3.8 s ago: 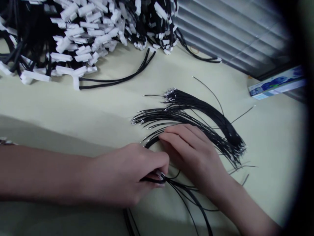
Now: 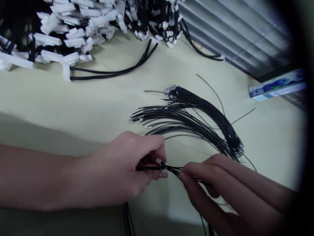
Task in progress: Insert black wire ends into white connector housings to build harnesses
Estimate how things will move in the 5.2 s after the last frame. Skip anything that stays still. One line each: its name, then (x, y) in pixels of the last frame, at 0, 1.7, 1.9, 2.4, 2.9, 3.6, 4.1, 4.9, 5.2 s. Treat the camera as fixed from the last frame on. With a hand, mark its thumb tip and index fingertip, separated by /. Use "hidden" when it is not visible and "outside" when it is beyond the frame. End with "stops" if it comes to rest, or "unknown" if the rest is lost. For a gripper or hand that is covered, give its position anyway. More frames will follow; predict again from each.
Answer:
white connector with black wire harness: (163, 167) (164, 165) (165, 165) (166, 164) (167, 164) (165, 170) (165, 170) (163, 171) (162, 185)
thin black wire with metal tip: hidden (191, 152) (185, 163) (186, 163) (186, 165) (178, 167) (174, 167) (169, 167) hidden
left hand: (167, 170)/(157, 169) (167, 173)/(161, 169) (169, 171)/(164, 167) (170, 170)/(165, 165) (170, 171)/(165, 166) (167, 175)/(164, 174) (169, 175)/(164, 175) (165, 175)/(161, 177) (154, 188)/(153, 192)
right hand: (187, 176)/(183, 174) (209, 157)/(194, 148) (204, 177)/(194, 164) (191, 188)/(188, 170) (195, 169)/(193, 173) (188, 167)/(187, 171) (181, 168)/(184, 176) (179, 169)/(172, 177) (183, 154)/(175, 155)

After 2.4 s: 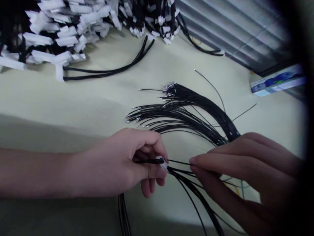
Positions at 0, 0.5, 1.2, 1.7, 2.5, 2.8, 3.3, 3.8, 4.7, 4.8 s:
white connector with black wire harness: (163, 165) (164, 165) (163, 170) (163, 170) (160, 172) (160, 186) (160, 190) (161, 189) (163, 170) (163, 170)
thin black wire with metal tip: (184, 163) (183, 165) (175, 168) (171, 168) (166, 167) hidden hidden hidden hidden hidden
left hand: (168, 170)/(162, 166) (168, 171)/(162, 167) (164, 176)/(161, 175) (167, 176)/(161, 176) (162, 176)/(158, 178) (151, 190)/(151, 194) (148, 191)/(146, 195) (153, 192)/(147, 193) (169, 176)/(161, 174) (168, 177)/(160, 174)
right hand: (189, 189)/(186, 170) (194, 170)/(191, 173) (185, 167)/(184, 171) (178, 169)/(182, 176) (177, 170)/(169, 178) (181, 153)/(173, 155) (167, 149)/(158, 144) (171, 147)/(162, 146) (183, 174)/(181, 171) (186, 176)/(183, 173)

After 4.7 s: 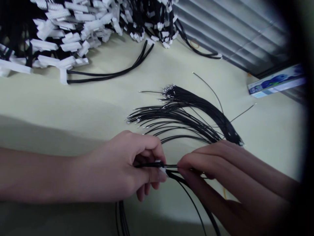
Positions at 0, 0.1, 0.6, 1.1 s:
right hand: (183, 173)/(181, 169) (186, 174)/(182, 172) (175, 196)/(170, 178) (180, 187)/(170, 167)

